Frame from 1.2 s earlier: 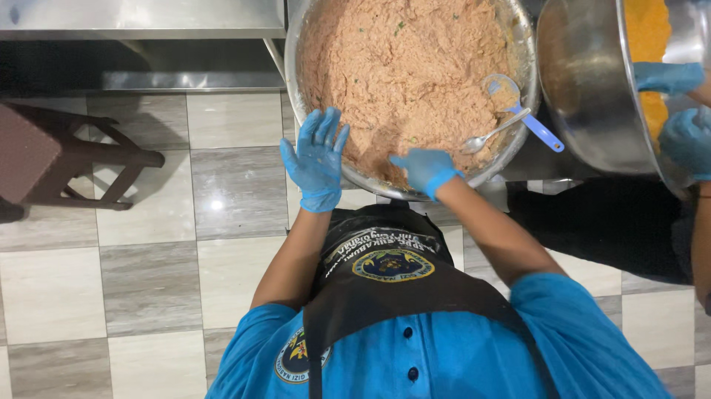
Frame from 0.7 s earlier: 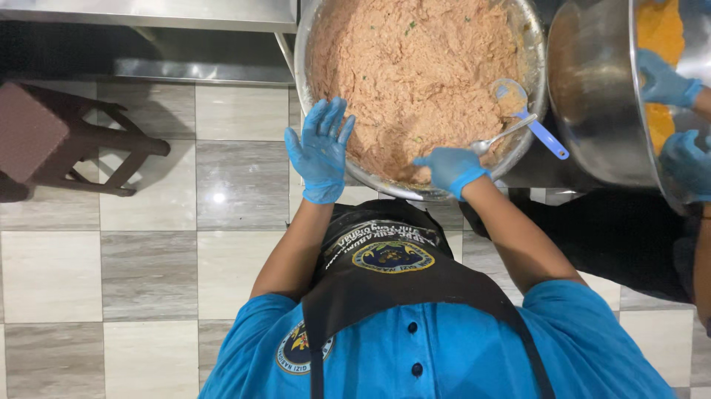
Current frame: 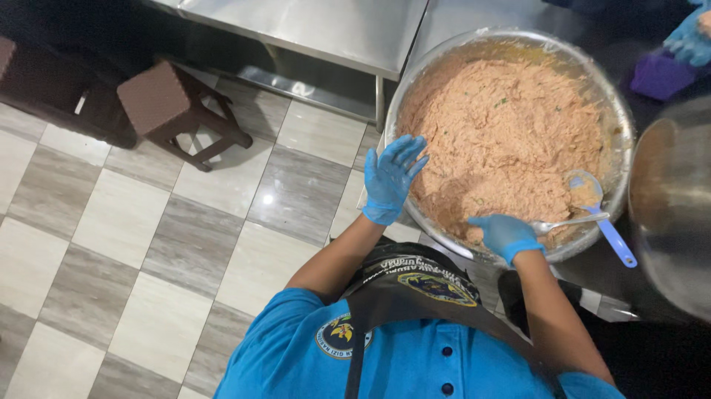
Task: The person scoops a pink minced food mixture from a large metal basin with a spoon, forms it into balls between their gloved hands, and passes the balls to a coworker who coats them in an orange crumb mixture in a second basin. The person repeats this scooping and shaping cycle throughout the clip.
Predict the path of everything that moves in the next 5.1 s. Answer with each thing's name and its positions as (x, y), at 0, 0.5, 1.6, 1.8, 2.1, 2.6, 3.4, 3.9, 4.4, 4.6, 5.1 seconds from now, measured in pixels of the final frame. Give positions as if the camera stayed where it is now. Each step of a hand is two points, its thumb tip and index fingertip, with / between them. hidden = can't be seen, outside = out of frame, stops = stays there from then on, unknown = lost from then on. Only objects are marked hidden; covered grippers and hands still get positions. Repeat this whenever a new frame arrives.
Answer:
metal spoon: hidden hidden (458, 242) (469, 236) (483, 209) (498, 230) (480, 235) (487, 232) (501, 217) (480, 233) (488, 231)
pink minced mixture ball: hidden hidden (444, 239) (453, 227) (464, 207) (481, 218) (463, 221) (475, 221) (470, 217) (469, 219) (475, 223)
left hand: (369, 148)/(409, 137) (364, 156)/(406, 145) (373, 163)/(415, 154) (385, 157)/(422, 154) (436, 166)/(476, 171) (454, 171)/(500, 181) (451, 175)/(493, 179) (456, 175)/(503, 183) (452, 169)/(502, 175) (453, 168)/(497, 174) (453, 176)/(500, 184)
right hand: (478, 228)/(459, 219) (485, 235)/(471, 222) (476, 253)/(463, 243) (489, 247)/(472, 236) (507, 237)/(497, 217) (541, 267)/(516, 236) (494, 252)/(486, 235) (514, 266)/(504, 242) (517, 253)/(514, 229) (495, 254)/(488, 236) (511, 269)/(503, 242)

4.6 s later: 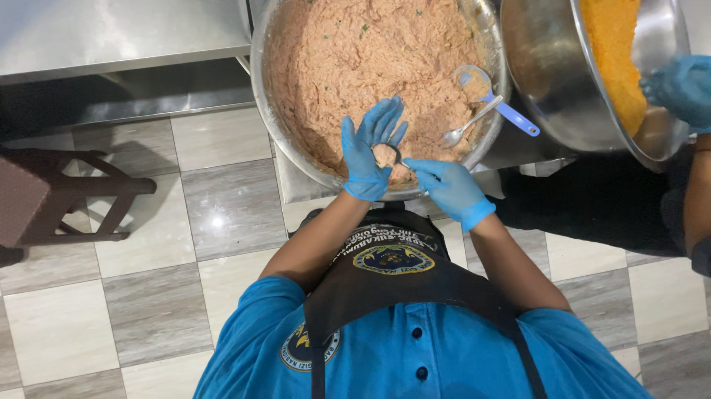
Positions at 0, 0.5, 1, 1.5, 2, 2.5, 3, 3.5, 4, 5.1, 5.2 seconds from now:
pink minced mixture ball: (384, 155) (390, 157) (387, 156) (389, 153) (387, 151) (386, 148) (384, 145) (386, 149) (386, 151) (394, 145) (389, 152)
right hand: (421, 174)/(409, 161) (437, 181)/(420, 162) (430, 178)/(416, 160) (436, 179)/(419, 160) (421, 176)/(409, 160) (435, 177)/(419, 157) (418, 172)/(409, 156) (438, 172)/(424, 155) (419, 179)/(407, 166) (427, 175)/(418, 158) (432, 181)/(420, 162)

